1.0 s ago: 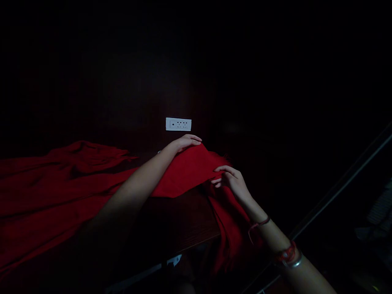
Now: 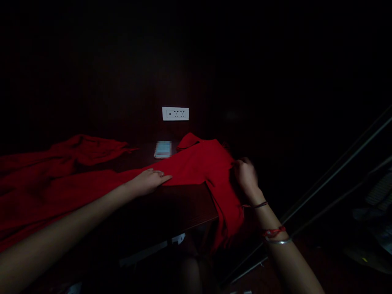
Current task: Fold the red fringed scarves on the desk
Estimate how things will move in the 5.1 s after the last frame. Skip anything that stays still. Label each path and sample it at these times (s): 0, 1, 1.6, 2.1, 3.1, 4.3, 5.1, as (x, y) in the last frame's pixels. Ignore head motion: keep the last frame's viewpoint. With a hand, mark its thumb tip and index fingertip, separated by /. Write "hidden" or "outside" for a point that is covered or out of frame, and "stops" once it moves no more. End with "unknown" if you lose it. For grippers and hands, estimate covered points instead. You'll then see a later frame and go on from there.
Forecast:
long red fringed scarf: (178, 170) (174, 166) (187, 159) (191, 161) (178, 168) stops
left hand: (159, 182)/(170, 180) (159, 166)/(164, 166) (187, 168)/(189, 166) (188, 165)/(190, 165) (199, 178)/(204, 173) (196, 175)/(202, 171) (198, 180)/(200, 179)
right hand: (237, 166)/(233, 166) (211, 164)/(210, 165) (215, 151)/(213, 155) (213, 172)/(208, 167) (222, 173)/(218, 171) (224, 170)/(221, 170) (221, 178)/(219, 176)

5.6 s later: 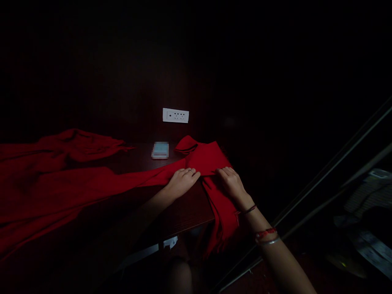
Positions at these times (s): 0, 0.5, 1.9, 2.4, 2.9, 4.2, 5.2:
long red fringed scarf: (173, 170) (174, 172) (165, 182) (157, 181) (158, 179) (182, 173) (183, 174)
left hand: (193, 178)/(197, 175) (194, 184)/(198, 183) (140, 195)/(147, 173) (35, 199)/(76, 179) (35, 154)/(41, 146) (172, 185)/(186, 179) (175, 180)/(180, 180)
right hand: (220, 175)/(215, 173) (220, 180)/(218, 181) (202, 186)/(197, 187) (183, 188)/(175, 177) (190, 184)/(185, 167) (206, 189)/(201, 176) (207, 184)/(205, 184)

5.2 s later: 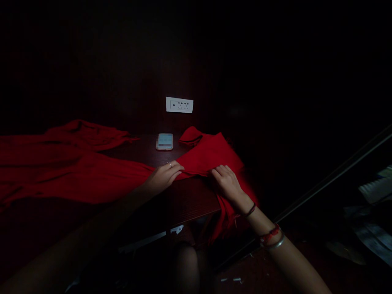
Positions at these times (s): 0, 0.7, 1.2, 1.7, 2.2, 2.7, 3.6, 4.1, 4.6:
long red fringed scarf: (189, 165) (188, 175) (182, 186) (180, 173) (176, 177) (169, 180) (163, 180) (159, 183) (160, 183)
left hand: (181, 172)/(185, 171) (184, 194)/(183, 195) (187, 180)/(189, 178) (184, 160)/(180, 160) (178, 165)/(175, 164) (163, 167)/(161, 166) (120, 174)/(124, 174) (95, 195)/(103, 195) (94, 208)/(102, 203)
right hand: (213, 176)/(211, 175) (217, 186)/(215, 186) (216, 186)/(213, 185) (209, 190)/(208, 190) (204, 188)/(201, 189) (187, 196)/(186, 187) (189, 189)/(189, 189) (189, 190)/(188, 189) (191, 192)/(187, 190)

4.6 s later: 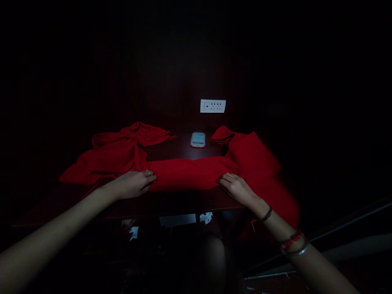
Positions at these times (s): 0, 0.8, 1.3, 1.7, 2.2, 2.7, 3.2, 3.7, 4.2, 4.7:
long red fringed scarf: (195, 174) (203, 166) (206, 166) (208, 168) (208, 169) (209, 172) (207, 172) (205, 176) (205, 175) (209, 176)
left hand: (150, 185)/(154, 183) (203, 183)/(205, 183) (200, 175)/(200, 175) (198, 178)/(202, 178) (198, 179)/(202, 180) (204, 177)/(204, 176) (203, 170)/(206, 161) (204, 173)/(210, 164) (216, 166)/(217, 157) (215, 170)/(214, 157)
right hand: (221, 185)/(218, 184) (229, 183)/(224, 179) (230, 181)/(224, 176) (235, 181)/(230, 179) (235, 183)/(231, 182) (240, 186)/(236, 185) (230, 187)/(220, 180) (217, 182)/(215, 171) (228, 165)/(228, 158) (233, 142)/(231, 144)

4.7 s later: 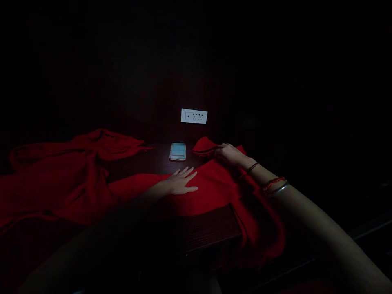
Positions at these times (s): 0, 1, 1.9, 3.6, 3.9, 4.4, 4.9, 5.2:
long red fringed scarf: (191, 196) (194, 199) (168, 194) (162, 180) (166, 181) (167, 186) (171, 181) (171, 185)
left hand: (198, 190)/(196, 173) (195, 199)/(202, 182) (140, 187)/(145, 174) outside (112, 203)/(137, 185) (138, 212)/(149, 181) (152, 193)/(158, 185) (128, 200)/(138, 198)
right hand: (217, 156)/(214, 158) (220, 158)/(220, 144) (186, 210)/(182, 193) (173, 174)/(172, 165) (186, 198)/(181, 196) (189, 190)/(180, 186) (193, 187)/(185, 180) (196, 199)/(192, 194)

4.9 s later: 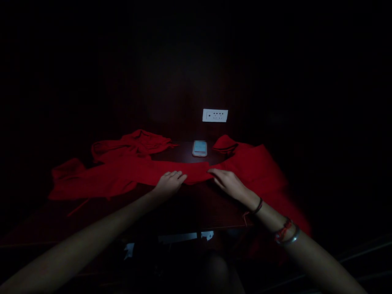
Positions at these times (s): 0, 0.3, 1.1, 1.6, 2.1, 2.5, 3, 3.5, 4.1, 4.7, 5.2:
long red fringed scarf: (195, 172) (195, 176) (197, 182) (200, 183) (204, 183) (206, 182) (206, 182) (205, 183) (206, 181) stops
left hand: (179, 181)/(183, 175) (163, 183)/(170, 184) (177, 174)/(177, 165) (191, 179)/(194, 170) (199, 179)/(200, 170) stops
right hand: (214, 178)/(207, 172) (216, 189)/(212, 185) (211, 196)/(210, 189) unknown

